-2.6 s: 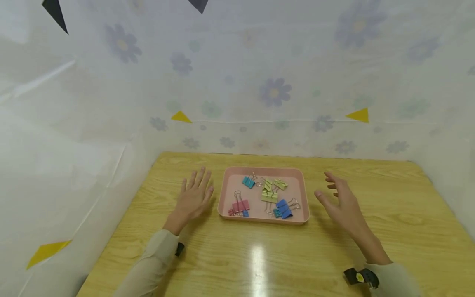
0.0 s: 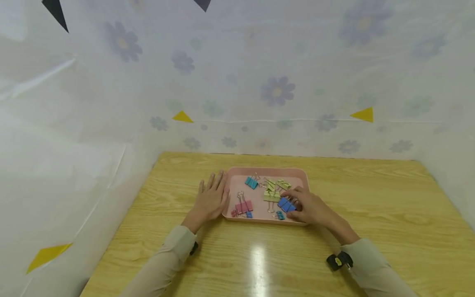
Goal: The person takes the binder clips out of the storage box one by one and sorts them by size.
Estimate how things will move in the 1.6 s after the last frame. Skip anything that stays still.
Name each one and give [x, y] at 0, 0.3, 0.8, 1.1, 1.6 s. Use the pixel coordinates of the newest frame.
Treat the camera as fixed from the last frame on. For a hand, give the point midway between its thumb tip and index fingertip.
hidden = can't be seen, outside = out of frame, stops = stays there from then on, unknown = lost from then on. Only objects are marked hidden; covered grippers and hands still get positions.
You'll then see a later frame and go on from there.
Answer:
right hand: [286, 206] [287, 204] [289, 200] [290, 198] [290, 190]

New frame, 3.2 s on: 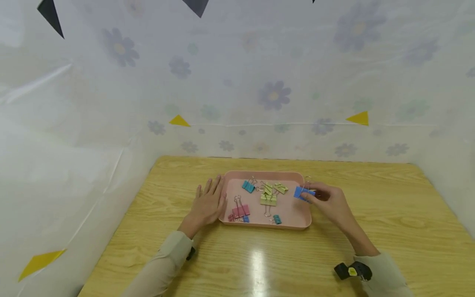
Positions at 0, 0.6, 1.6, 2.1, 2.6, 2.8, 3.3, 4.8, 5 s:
large blue binder clip: [304, 194] [312, 194] [329, 187] [335, 186] [335, 187] [334, 186] [329, 188] stops
right hand: [305, 191] [313, 191] [331, 186] [337, 185] [338, 186] [337, 185] [333, 185] [337, 182] [337, 180]

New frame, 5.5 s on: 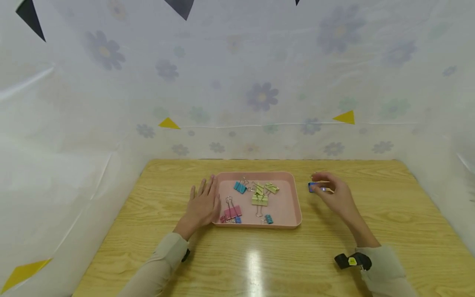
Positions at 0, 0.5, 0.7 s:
right hand: [314, 182] [294, 189] [287, 190]

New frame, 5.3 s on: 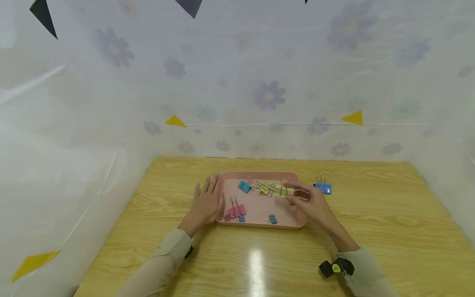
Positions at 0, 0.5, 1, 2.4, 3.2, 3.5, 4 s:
large yellow binder clip: [284, 191] [299, 191] [319, 188] [350, 185] [349, 190] stops
right hand: [288, 191] [303, 191] [324, 187] [357, 184] [355, 187] stops

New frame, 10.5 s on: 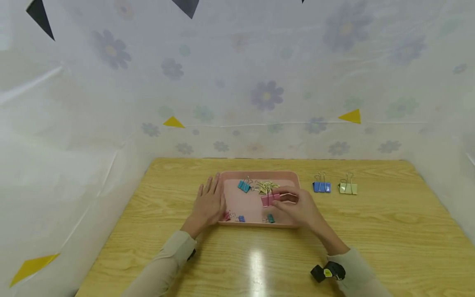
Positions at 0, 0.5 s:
large pink binder clip: [270, 200] [287, 198]
right hand: [274, 199] [291, 197]

